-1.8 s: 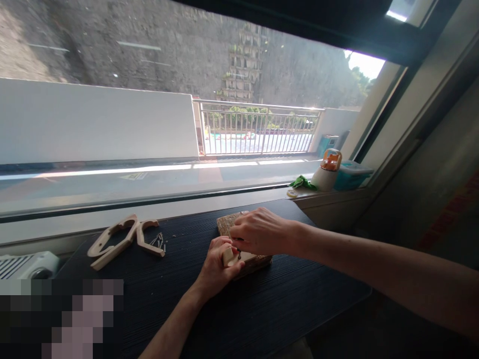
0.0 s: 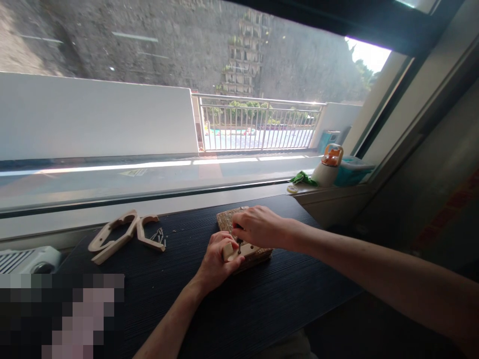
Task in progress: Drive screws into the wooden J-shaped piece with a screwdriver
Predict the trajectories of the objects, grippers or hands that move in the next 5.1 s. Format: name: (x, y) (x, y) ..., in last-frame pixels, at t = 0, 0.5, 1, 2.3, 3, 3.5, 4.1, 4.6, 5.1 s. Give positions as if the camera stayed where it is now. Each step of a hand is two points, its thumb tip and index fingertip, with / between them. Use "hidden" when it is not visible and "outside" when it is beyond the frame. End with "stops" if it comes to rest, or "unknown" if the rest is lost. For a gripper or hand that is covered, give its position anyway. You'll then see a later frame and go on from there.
black-handled screwdriver: (239, 241) (240, 241) hidden (238, 246) (239, 249) (242, 239) (239, 238) (237, 247) (241, 254)
right hand: (233, 229)/(238, 230) (236, 234)/(238, 237) (233, 239)/(239, 242) (237, 238)/(243, 241) (237, 239)/(244, 240) (237, 230)/(245, 231) (233, 230)/(238, 227) (234, 237)/(242, 240) (237, 245)/(242, 245)

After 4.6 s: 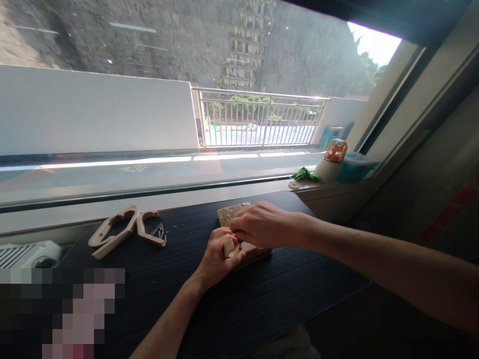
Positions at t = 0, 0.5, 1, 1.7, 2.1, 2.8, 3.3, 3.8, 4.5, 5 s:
left hand: (241, 251)/(240, 246) (245, 258)/(241, 253) (245, 259)/(240, 254) (246, 259)/(241, 254) (245, 258)/(243, 251) (245, 258)/(244, 248) (245, 258)/(243, 254) stops
right hand: (236, 233)/(244, 236) (239, 240)/(245, 241) (234, 234)/(245, 236) (243, 238)/(249, 239) (245, 247)/(250, 249) (246, 244)/(252, 248) (241, 242)/(250, 243) (235, 232)/(244, 232) (240, 230)/(251, 233) (247, 233)/(252, 234)

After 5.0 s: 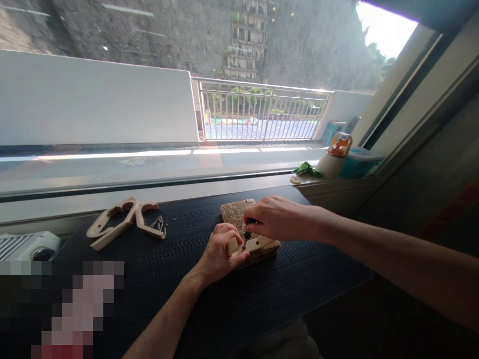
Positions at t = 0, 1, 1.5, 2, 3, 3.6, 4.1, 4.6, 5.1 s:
wooden J-shaped hook: (253, 242) (259, 233) (259, 235) (259, 247) (247, 251) (253, 249) (243, 253) (247, 252) (252, 252)
black-handled screwdriver: (248, 232) (290, 221) (286, 219) (284, 221) (252, 229) (247, 241) (248, 242) (248, 244) (252, 239)
left hand: (246, 253)/(242, 248) (250, 252)/(250, 233) (251, 252)/(251, 239) (251, 255)/(251, 247) (250, 257)/(249, 251) stops
right hand: (248, 227)/(252, 228) (293, 202)/(289, 210) (283, 201)/(284, 213) (276, 211)/(281, 222) (244, 226)/(247, 227) (237, 229)/(247, 234) (248, 244)/(254, 246) (254, 241)/(253, 245) (254, 242)/(255, 240)

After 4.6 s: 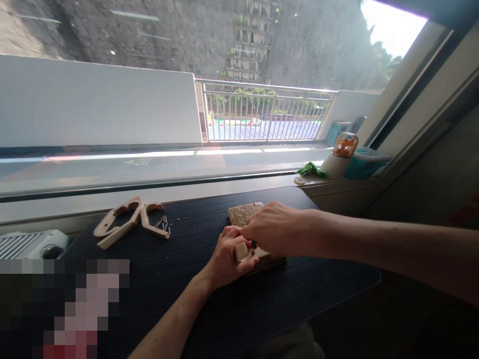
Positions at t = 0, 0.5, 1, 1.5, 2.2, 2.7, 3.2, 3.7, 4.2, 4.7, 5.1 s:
right hand: (260, 242)/(258, 246) (260, 243)/(260, 241) (252, 240)/(260, 239) (254, 236)/(262, 240) (252, 233)/(260, 234) (258, 237)/(261, 241) (263, 245)/(261, 249) (252, 240)/(255, 240) (253, 232)/(261, 235) (255, 234)/(260, 239) (259, 238)/(259, 239)

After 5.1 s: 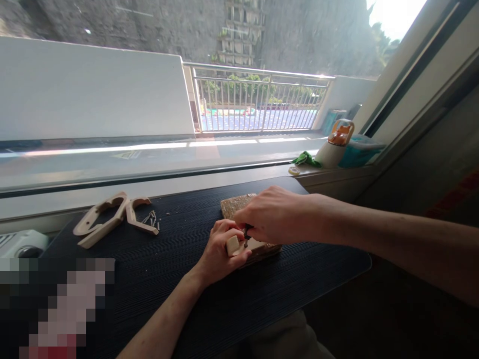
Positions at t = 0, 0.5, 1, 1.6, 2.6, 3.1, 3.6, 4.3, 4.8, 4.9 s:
wooden J-shaped hook: (250, 244) (248, 246) (252, 244) (252, 244) (257, 244) (259, 237) (259, 233) (261, 236) (282, 250) (286, 252)
black-handled screwdriver: (247, 233) (244, 242) (247, 236) (249, 230) (281, 236) (307, 219) (290, 212) (303, 211) (313, 244) (307, 247)
brown particleboard block: (246, 224) (246, 224) (246, 224) (246, 224) (246, 224) (246, 224) (246, 224) (246, 224) (247, 252) (251, 255)
left hand: (247, 251)/(245, 245) (247, 251)/(244, 246) (247, 252)/(245, 245) (247, 253)/(245, 244) (249, 264)/(248, 243) (251, 258)/(249, 231) (250, 256)/(250, 230) (236, 223)/(244, 213) (262, 247)/(247, 221) (268, 255)/(248, 229)
right hand: (248, 232)/(249, 233) (240, 229)/(248, 229) (242, 228)/(250, 230) (245, 226)/(253, 231) (285, 222)/(283, 232) (316, 218)/(305, 216) (282, 218)/(279, 219) (298, 219)/(290, 220) (314, 256)/(300, 248) (310, 260)/(296, 252)

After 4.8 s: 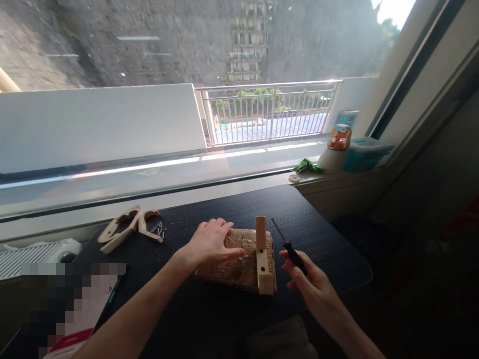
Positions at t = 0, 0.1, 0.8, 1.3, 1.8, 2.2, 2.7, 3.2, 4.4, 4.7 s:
wooden J-shaped hook: (263, 257) (266, 259) (257, 257) (239, 258) (238, 254) (227, 259) (226, 268) (225, 266) (228, 265) (234, 273)
black-handled screwdriver: (291, 251) (284, 255) (297, 240) (275, 235) (251, 265) (246, 278) (273, 278) (253, 285) (237, 273) (253, 279)
brown particleboard block: (237, 259) (240, 263) (234, 289) (197, 298) (200, 304) (190, 316) (177, 300) (175, 295) (174, 298) (173, 301)
left hand: (245, 254)/(236, 230) (249, 261)/(237, 237) (252, 265)/(232, 253) (216, 264)/(211, 244) (217, 263)/(212, 247) (208, 269)/(205, 249) (202, 265)/(205, 243) (202, 261)/(205, 240) (205, 266)/(209, 247) (210, 272)/(214, 254)
right hand: (288, 263)/(281, 256) (282, 267)/(275, 260) (283, 248)/(278, 262) (267, 251)/(266, 254) (255, 279)/(248, 266) (261, 286)/(249, 269) (276, 288)/(268, 271) (257, 291)/(248, 276) (258, 282)/(247, 283) (254, 282)/(249, 278)

